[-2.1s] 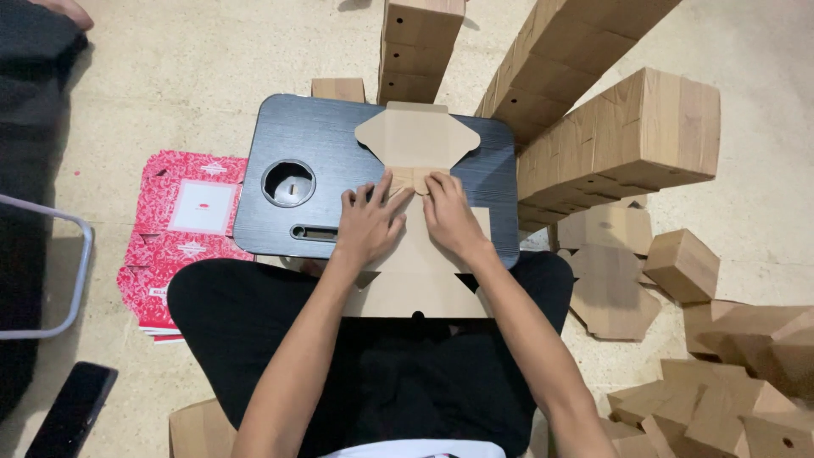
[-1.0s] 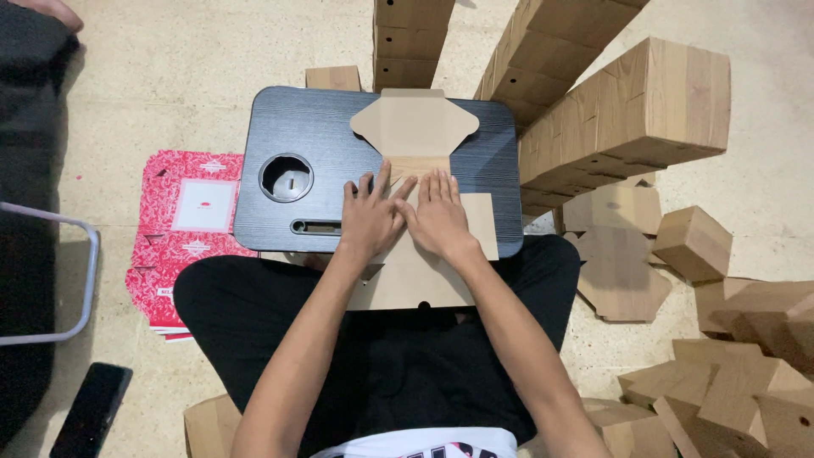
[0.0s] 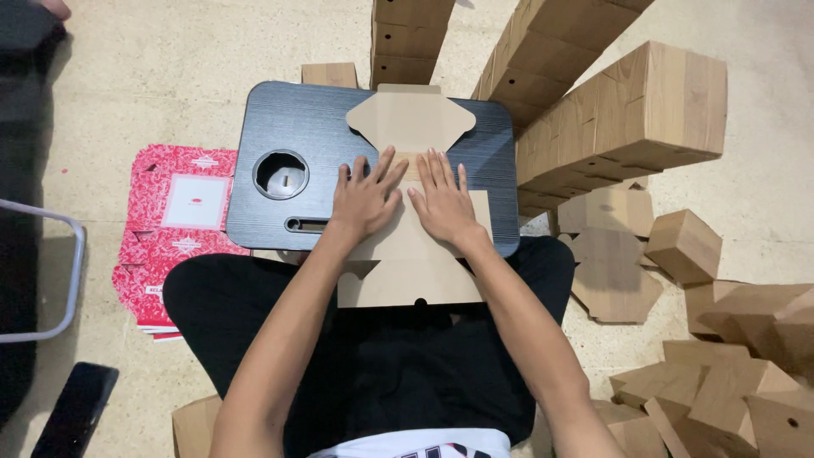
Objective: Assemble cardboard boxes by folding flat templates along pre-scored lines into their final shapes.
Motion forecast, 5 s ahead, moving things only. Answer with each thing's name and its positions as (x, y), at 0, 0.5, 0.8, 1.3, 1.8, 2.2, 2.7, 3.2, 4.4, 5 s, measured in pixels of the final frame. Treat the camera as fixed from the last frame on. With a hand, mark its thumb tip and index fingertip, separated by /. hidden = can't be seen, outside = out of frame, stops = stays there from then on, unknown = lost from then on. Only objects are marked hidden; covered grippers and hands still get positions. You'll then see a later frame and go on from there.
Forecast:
left hand: (396, 191)/(405, 163) (408, 185)/(414, 161) (411, 183)/(402, 135) (368, 165)/(362, 131) (400, 193)/(386, 159) (411, 197)/(385, 159) (412, 197)/(386, 159) (411, 196)/(385, 158) (419, 198)/(386, 158) (421, 202)/(385, 157)
right hand: (408, 188)/(418, 158) (410, 190)/(415, 159) (417, 191)/(438, 149) (437, 189)/(454, 159) (431, 182)/(458, 156) (466, 220)/(483, 194) (473, 228)/(492, 199) (486, 225)/(500, 198) (418, 249)/(426, 222) (419, 214)/(433, 192)

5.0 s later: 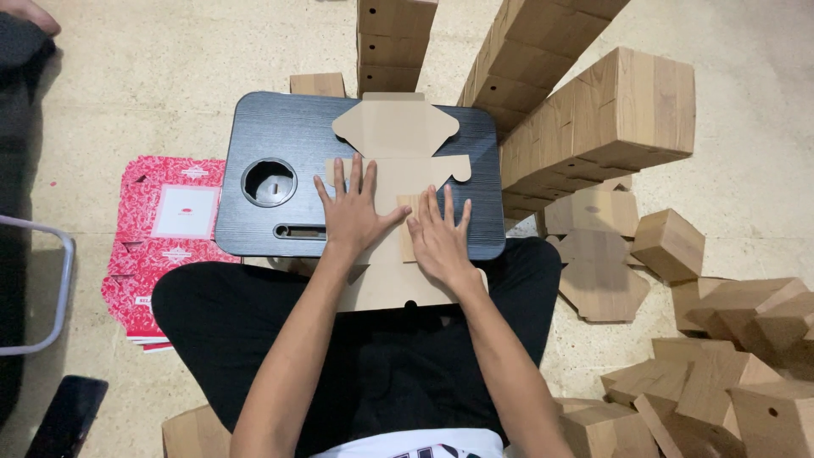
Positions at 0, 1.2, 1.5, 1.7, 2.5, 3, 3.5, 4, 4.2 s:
brown die-cut cardboard box template: (401, 198) (404, 195) (401, 196) (399, 197) (403, 197) (401, 191) (407, 186) stops
left hand: (410, 206)/(374, 164) (361, 218)/(371, 202) (381, 241)/(394, 215) (386, 244)/(393, 216) (407, 288)/(405, 243) (416, 289)/(428, 279) (378, 322)/(374, 256) (388, 318)/(384, 253) (381, 278)/(379, 256)
right hand: (407, 218)/(422, 197) (407, 227)/(417, 196) (421, 232)/(415, 197) (416, 232)/(411, 199) (407, 228)/(410, 199) (445, 273)/(428, 280) (422, 324)/(424, 253) (444, 283)/(428, 241) (448, 267)/(432, 245)

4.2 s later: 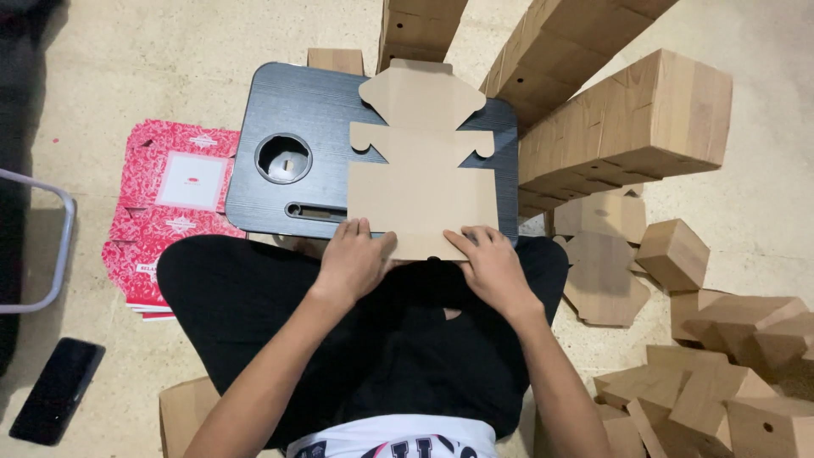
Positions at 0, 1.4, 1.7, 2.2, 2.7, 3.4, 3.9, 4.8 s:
brown die-cut cardboard box template: (422, 168) (411, 158) (417, 154) (418, 153) (418, 152) (418, 151) (422, 153) (411, 170)
left hand: (390, 264)/(390, 242) (412, 211)/(418, 189) (410, 209)/(423, 177) (409, 234)/(411, 196) (387, 226)/(382, 192) (471, 244)/(452, 209) (460, 243)/(474, 198) (315, 231)/(335, 227)
right hand: (459, 258)/(445, 234) (432, 204)/(428, 176) (428, 200)/(428, 169) (407, 224)/(407, 183) (450, 197)/(451, 169) (453, 199)/(464, 168) (477, 204)/(480, 189) (428, 254)/(431, 241)

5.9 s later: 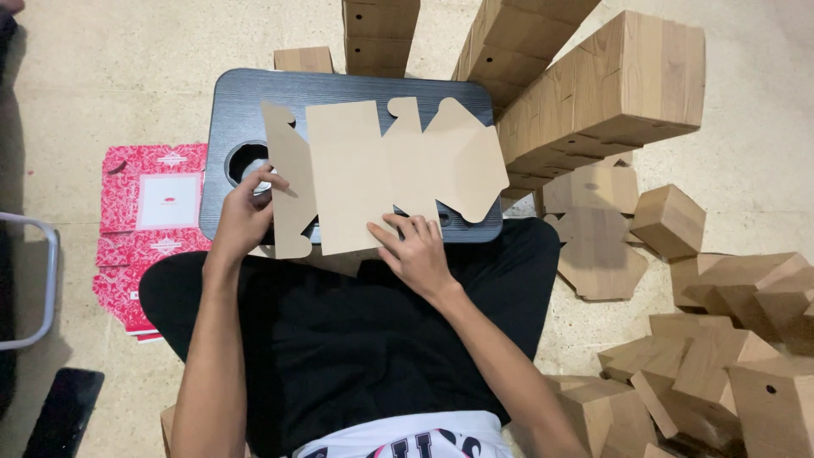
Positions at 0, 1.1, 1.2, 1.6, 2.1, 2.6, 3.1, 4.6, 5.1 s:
left hand: (288, 202)/(288, 187) (303, 198)/(276, 171) (303, 197)/(272, 161) (305, 197)/(290, 189) (299, 206)/(295, 194) (290, 208)/(290, 189) (298, 208)/(295, 187) (237, 99)/(269, 116) (291, 168)/(290, 149)
right hand: (381, 246)/(371, 227) (332, 221)/(325, 189) (331, 231)/(319, 197) (325, 239)/(312, 206) (311, 236)/(302, 208) (322, 227)/(311, 210) (323, 227)/(309, 204) (317, 231)/(308, 226) (316, 222)/(309, 211)

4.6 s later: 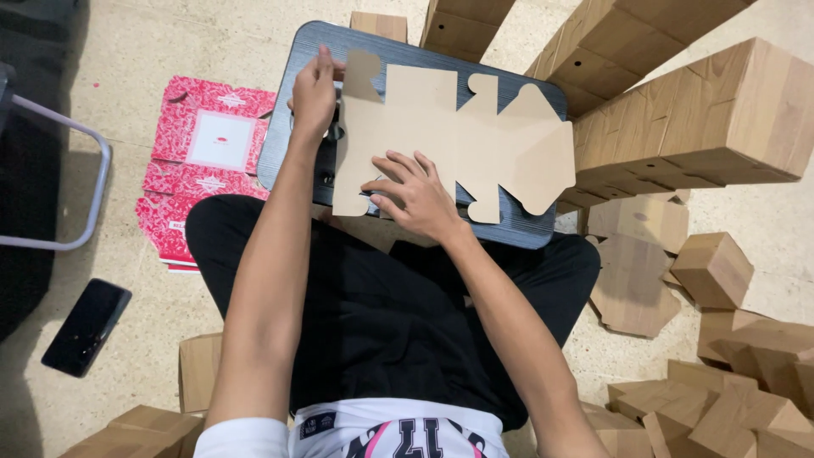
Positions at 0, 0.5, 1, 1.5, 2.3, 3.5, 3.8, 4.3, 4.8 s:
brown die-cut cardboard box template: (452, 145) (454, 144) (456, 148) (454, 144) (461, 143) (473, 144) stops
left hand: (325, 47)/(348, 71) (356, 128)/(358, 110) (354, 130)/(355, 103) (356, 128)/(356, 105) (380, 143)/(371, 124) (429, 212)/(431, 185) (431, 174)/(427, 172) (441, 166)/(436, 165) (444, 171)/(438, 166)
right hand: (374, 196)/(363, 190) (375, 187)/(367, 175) (342, 123)/(356, 98) (386, 118)/(385, 96) (518, 193)/(504, 178) (500, 224)/(498, 212) (515, 220)/(502, 210) (522, 225)/(501, 209) (506, 212)/(502, 205)

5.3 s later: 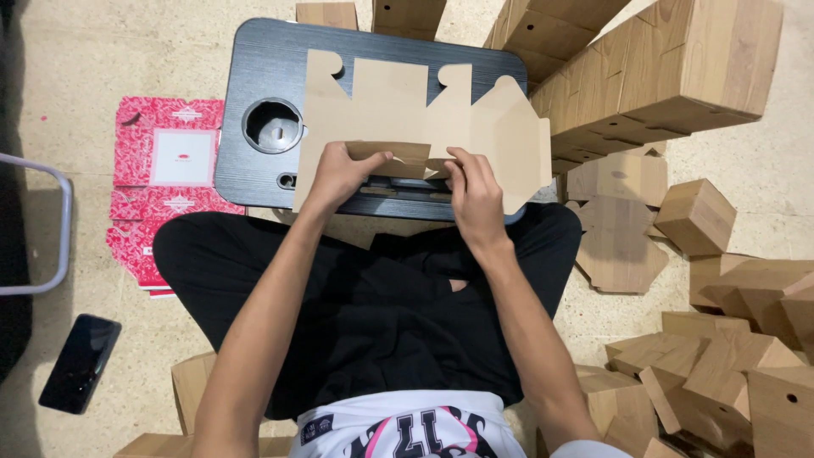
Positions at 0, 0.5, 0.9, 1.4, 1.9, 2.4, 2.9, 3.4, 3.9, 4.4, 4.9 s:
left hand: (397, 157)/(382, 153) (394, 158)/(383, 153) (398, 161)/(392, 152) (392, 164)/(385, 145) (392, 162)/(384, 148) (392, 164)/(379, 144) (394, 166)/(383, 147) (394, 153)/(386, 149) (392, 158)/(378, 166) (399, 153)/(389, 154) (380, 145)/(354, 126)
right hand: (453, 164)/(451, 150) (433, 159)/(424, 138) (417, 155)/(401, 136) (418, 154)/(405, 132) (429, 162)/(413, 136) (425, 160)/(419, 141) (408, 165)/(392, 142) (410, 151)/(397, 136) (401, 151)/(393, 134) (407, 154)/(395, 137) (404, 151)/(400, 159)

